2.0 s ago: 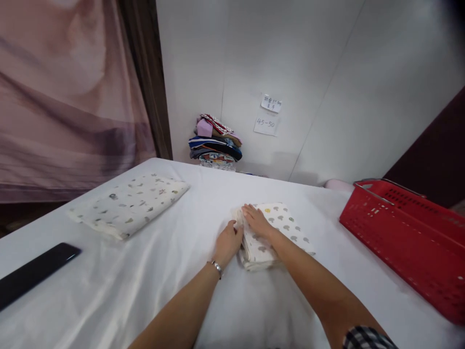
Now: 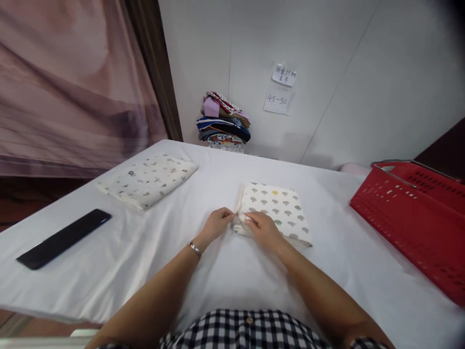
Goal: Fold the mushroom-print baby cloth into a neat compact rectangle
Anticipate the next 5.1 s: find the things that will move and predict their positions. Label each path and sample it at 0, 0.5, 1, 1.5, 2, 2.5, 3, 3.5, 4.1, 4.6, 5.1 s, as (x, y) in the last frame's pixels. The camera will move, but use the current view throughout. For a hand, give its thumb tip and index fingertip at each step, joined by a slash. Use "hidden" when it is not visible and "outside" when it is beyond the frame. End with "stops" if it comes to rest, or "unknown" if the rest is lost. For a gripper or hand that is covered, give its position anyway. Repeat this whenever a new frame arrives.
left hand: (233, 216)/(234, 219) (234, 216)/(234, 221) (237, 219)/(236, 223) (242, 217)/(238, 222) (240, 219)/(234, 226) (239, 214)/(235, 219) (247, 186)/(244, 190) (244, 185)/(241, 189) (260, 210)/(254, 197) (258, 210)/(255, 197) (246, 202)/(239, 196)
right hand: (248, 220)/(243, 218) (250, 219)/(245, 218) (244, 231)/(238, 225) (246, 231)/(238, 225) (246, 231)/(238, 228) (255, 223)/(247, 219) (276, 207)/(278, 198) (275, 208)/(276, 200) (274, 201)/(276, 194) (277, 196)/(279, 189) (296, 207)/(304, 204)

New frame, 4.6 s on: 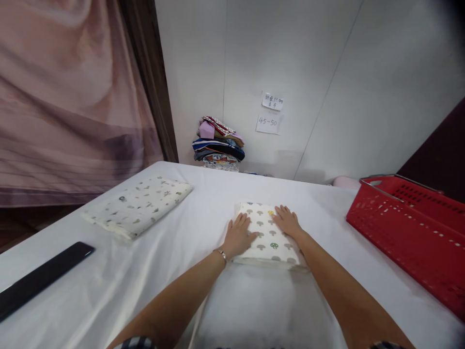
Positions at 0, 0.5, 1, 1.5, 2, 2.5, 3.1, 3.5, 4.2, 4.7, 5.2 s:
mushroom-print baby cloth: (266, 234) (269, 235) (275, 221) stops
left hand: (256, 233)/(252, 219) (243, 224)/(236, 218) (249, 219)/(242, 208) (248, 226)/(241, 217) (246, 234)/(245, 240) (243, 223)/(245, 226) (245, 224)/(247, 227) (245, 226)/(244, 233) (247, 216)/(247, 216) (247, 207)/(243, 205) (258, 206)/(251, 198)
right hand: (274, 216)/(276, 208) (295, 228)/(302, 223) (294, 217)/(303, 208) (280, 235)/(277, 223) (257, 251)/(252, 236) (258, 241)/(252, 236) (260, 239)/(255, 234) (258, 244)/(250, 237) (256, 248)/(248, 238) stops

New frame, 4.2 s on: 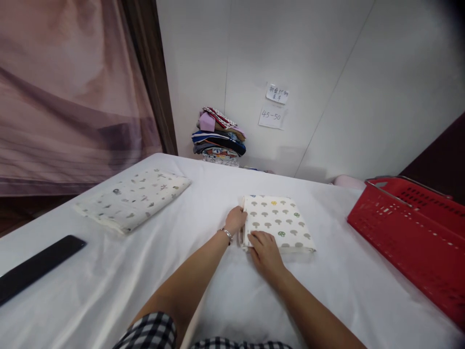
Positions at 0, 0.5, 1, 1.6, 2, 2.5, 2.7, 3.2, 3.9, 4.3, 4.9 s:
left hand: (245, 214)/(245, 213) (247, 204)/(242, 202) (258, 204)/(250, 195) (263, 217)/(261, 208) (262, 217)/(260, 208) (262, 217)/(260, 209) (262, 218)/(260, 209) (261, 218)/(260, 211) (251, 209)/(251, 203) (240, 199)/(242, 195) (239, 200)/(244, 197)
right hand: (254, 247)/(246, 237) (253, 248)/(245, 236) (250, 247)/(245, 235) (273, 259)/(265, 246) (295, 237)/(294, 226) (297, 222)/(302, 216) (296, 223)/(302, 213) (293, 212)/(300, 208) (285, 201)/(290, 198) (259, 202)/(258, 196) (245, 215)/(242, 206)

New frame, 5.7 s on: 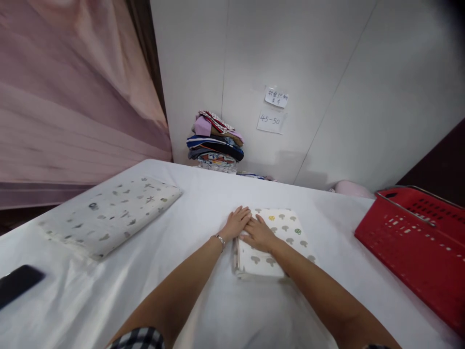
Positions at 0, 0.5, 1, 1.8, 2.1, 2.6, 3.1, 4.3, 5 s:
mushroom-print baby cloth: (272, 242) (277, 241) (277, 242) (275, 240) (275, 241) (276, 254) (277, 252) (255, 250) (253, 254)
left hand: (250, 215)/(253, 211) (251, 219)/(252, 211) (261, 230)/(260, 220) (247, 239)/(237, 224) (249, 239)/(237, 225) (250, 235)/(234, 221) (251, 223)/(251, 228) (215, 270)/(229, 264) (229, 240)/(222, 244)
right hand: (240, 237)/(235, 222) (231, 292)/(234, 257) (229, 298)/(230, 264) (301, 238)/(308, 230) (298, 239)/(307, 230) (306, 244)/(317, 234) (295, 224)/(305, 220) (300, 286)/(292, 269) (259, 255)/(249, 253)

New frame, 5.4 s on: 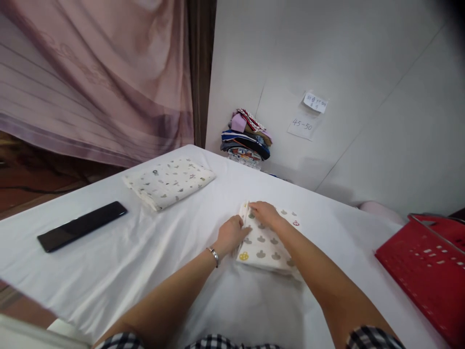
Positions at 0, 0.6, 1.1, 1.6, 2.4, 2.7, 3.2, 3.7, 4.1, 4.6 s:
left hand: (248, 229)/(242, 227) (245, 229)/(242, 233) (241, 230)/(239, 233) (245, 229)/(241, 234) (240, 232)/(239, 232) (240, 228)/(237, 230) (242, 229)/(235, 235) (243, 229)/(233, 238) (242, 230)/(233, 238) (240, 227)/(234, 234)
right hand: (254, 210)/(247, 207) (251, 205)/(248, 208) (248, 208)/(243, 209) (251, 205)/(248, 206) (246, 208)/(244, 209) (247, 202)/(244, 202) (244, 204)/(239, 196) (242, 205)/(241, 200) (235, 211)/(236, 203) (240, 223)/(242, 213)

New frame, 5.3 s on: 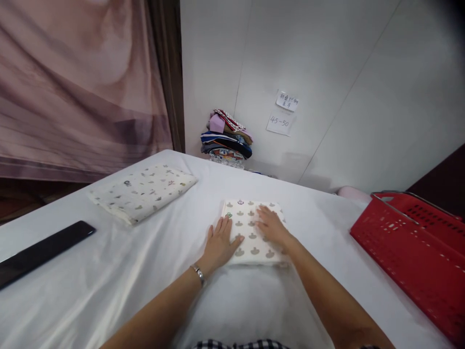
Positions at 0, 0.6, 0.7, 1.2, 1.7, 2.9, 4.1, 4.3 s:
left hand: (240, 237)/(232, 221) (247, 216)/(239, 204) (246, 216)/(239, 204) (227, 210)/(223, 216) (226, 212)/(222, 217) (226, 225)/(219, 234) (248, 222)/(239, 210) (252, 215)/(244, 202)
right hand: (256, 224)/(255, 213) (267, 225)/(268, 215) (266, 225)/(267, 216) (283, 221)/(282, 216) (281, 225)/(282, 217) (280, 226)/(282, 217) (279, 225)/(281, 215) (271, 217)/(271, 204)

